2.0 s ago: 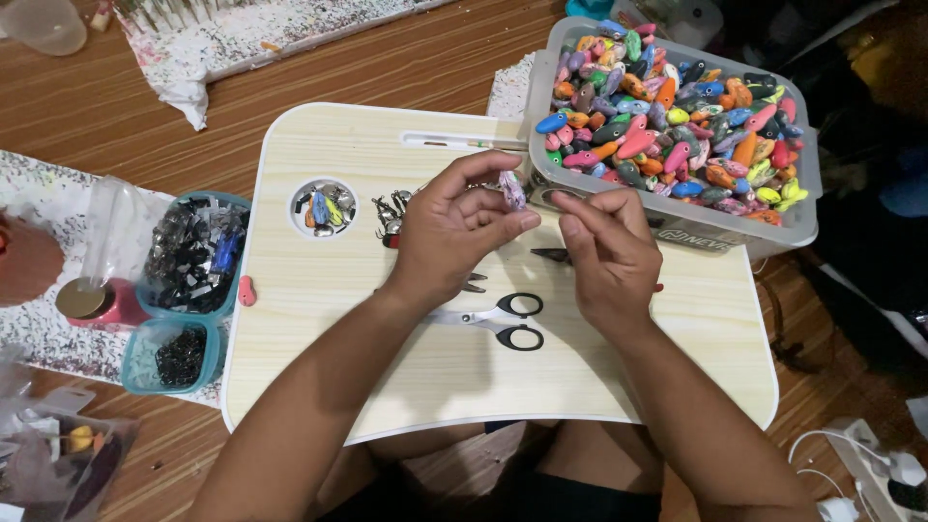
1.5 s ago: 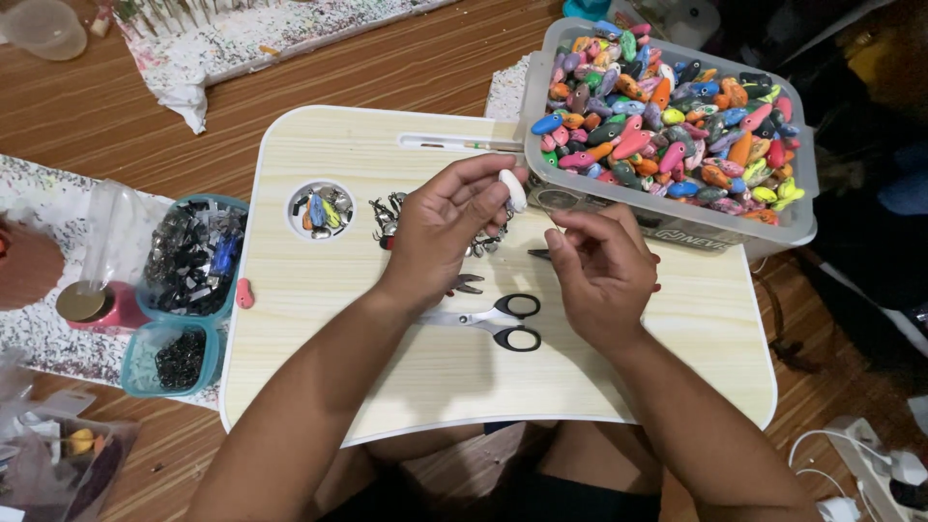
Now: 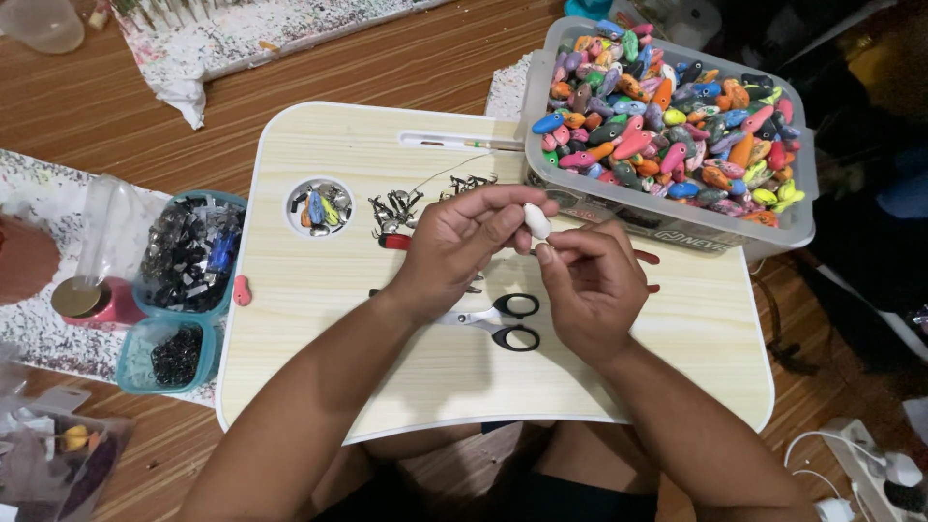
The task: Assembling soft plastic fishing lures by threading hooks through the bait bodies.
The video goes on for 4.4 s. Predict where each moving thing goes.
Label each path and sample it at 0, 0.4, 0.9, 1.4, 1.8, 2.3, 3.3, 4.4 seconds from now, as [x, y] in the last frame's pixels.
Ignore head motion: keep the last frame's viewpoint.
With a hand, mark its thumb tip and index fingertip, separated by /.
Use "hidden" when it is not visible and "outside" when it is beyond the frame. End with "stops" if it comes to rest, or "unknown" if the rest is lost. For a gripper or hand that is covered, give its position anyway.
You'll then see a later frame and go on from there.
white and purple soft lure body: [536, 220] [537, 220] [540, 228] [536, 228] [538, 231] [539, 235] [542, 242] [514, 209]
left hand: [515, 208]/[540, 188] [516, 207]/[541, 190] [519, 217]/[542, 201] [516, 214]/[538, 201] [516, 218]/[538, 205] [521, 224]/[539, 210] [525, 233]/[543, 222] [492, 195]/[517, 178]
right hand: [543, 249]/[552, 238] [547, 250]/[555, 240] [549, 248]/[555, 243] [546, 248]/[552, 243] [547, 250]/[552, 245] [546, 252]/[552, 250] [541, 252]/[547, 250] [532, 253]/[530, 237]

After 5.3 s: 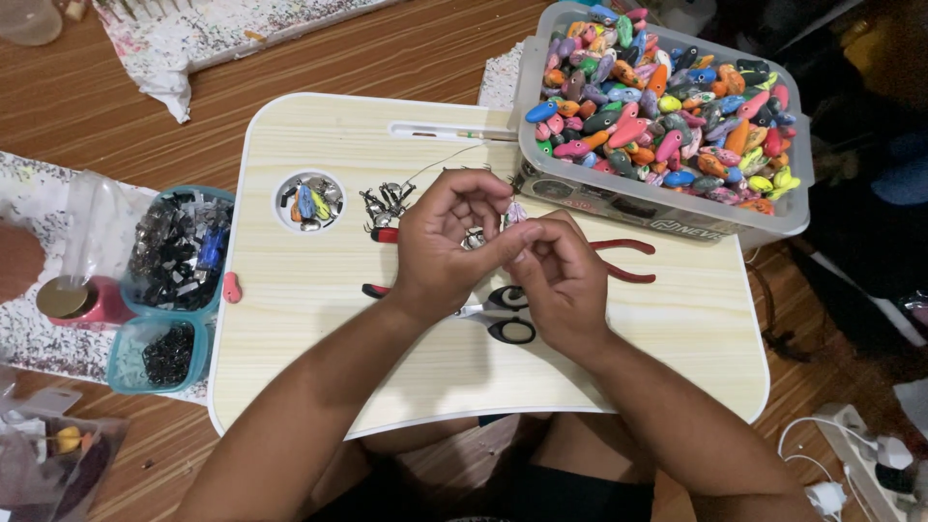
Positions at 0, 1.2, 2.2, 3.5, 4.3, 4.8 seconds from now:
white and purple soft lure body: [513, 216] [518, 230] [515, 229] [502, 218] [504, 242] [501, 237]
metal hook with wire leader: [474, 238] [489, 233] [494, 242] [471, 226] [471, 239] [470, 234]
left hand: [534, 228]/[508, 186] [529, 231]/[529, 215] [524, 227]/[527, 216] [512, 224]/[511, 207] [505, 252]/[507, 236] [505, 247]/[503, 234]
right hand: [516, 245]/[512, 237] [538, 235]/[545, 213] [619, 199]/[623, 190] [547, 216]/[534, 206] [554, 237]/[540, 254] [564, 236]/[553, 246]

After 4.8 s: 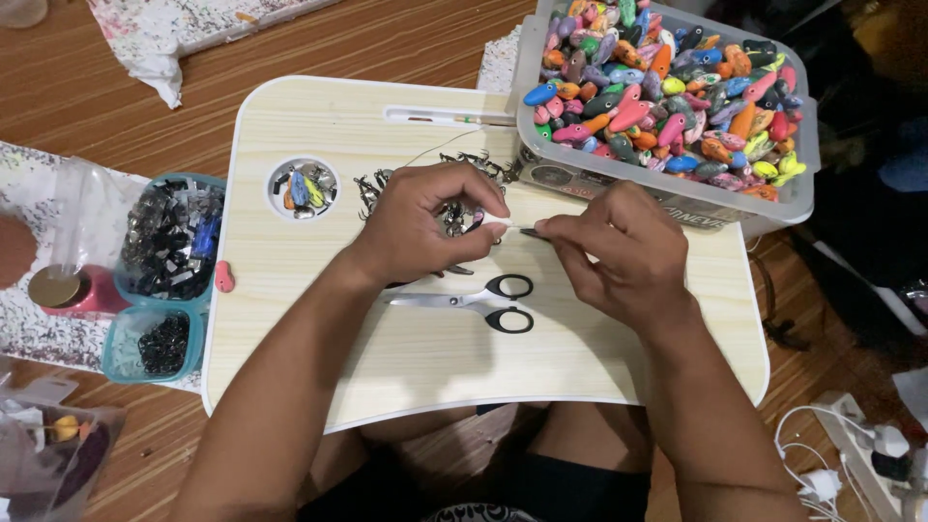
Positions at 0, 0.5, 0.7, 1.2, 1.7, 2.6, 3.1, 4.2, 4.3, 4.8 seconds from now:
white and purple soft lure body: [493, 222] [527, 200] [542, 184] [535, 176] [537, 183] [540, 197] [545, 207] [536, 211] [539, 206] [550, 201]
metal hook with wire leader: [461, 219] [495, 218] [512, 189] [516, 182] [517, 183] [518, 196] hidden hidden hidden [519, 201]
left hand: [497, 232]/[495, 218] [525, 242]/[529, 154] [504, 191]/[498, 152] [499, 182]/[503, 176] [501, 187]/[503, 179] [507, 195]/[514, 188] [522, 217]/[515, 234] [522, 225]/[515, 226] [518, 218]/[516, 215] [501, 184]/[509, 161]
right hand: [557, 220]/[545, 230] [533, 209]/[529, 192] [544, 194]/[545, 173] [542, 193]/[541, 171] [544, 192]/[535, 181] [536, 201]/[540, 182] [543, 218]/[539, 200] [532, 222]/[529, 202] [533, 221]/[534, 195] [543, 208]/[551, 194]

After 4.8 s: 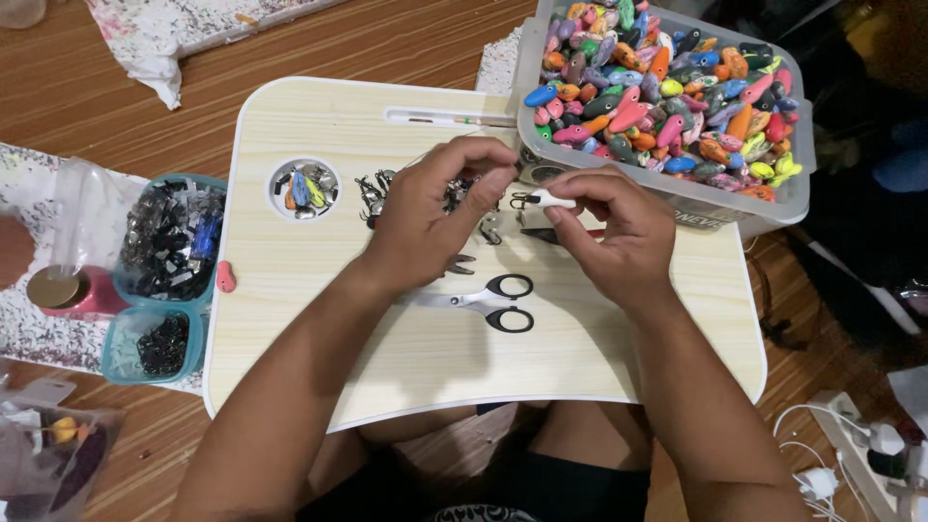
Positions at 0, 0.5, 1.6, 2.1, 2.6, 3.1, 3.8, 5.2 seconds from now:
white and purple soft lure body: [552, 200] [546, 193] [546, 212] [544, 201] [539, 200] [539, 187] [553, 216] [522, 227]
metal hook with wire leader: [522, 200] [530, 193] hidden [522, 198] [516, 203] [516, 194] [541, 243] hidden
left hand: [506, 183]/[513, 160] [521, 202]/[523, 179] [530, 212]/[535, 200] [506, 181]/[517, 174] [511, 192]/[524, 187] [507, 180]/[513, 177] [515, 205]/[528, 187] [526, 209]/[528, 201]
right hand: [546, 208]/[554, 193] [549, 198]/[555, 185] [533, 216]/[536, 199] [545, 202]/[551, 186] [551, 212]/[553, 189] [576, 190]/[576, 188] [567, 199]/[565, 193] [549, 204]/[549, 202]

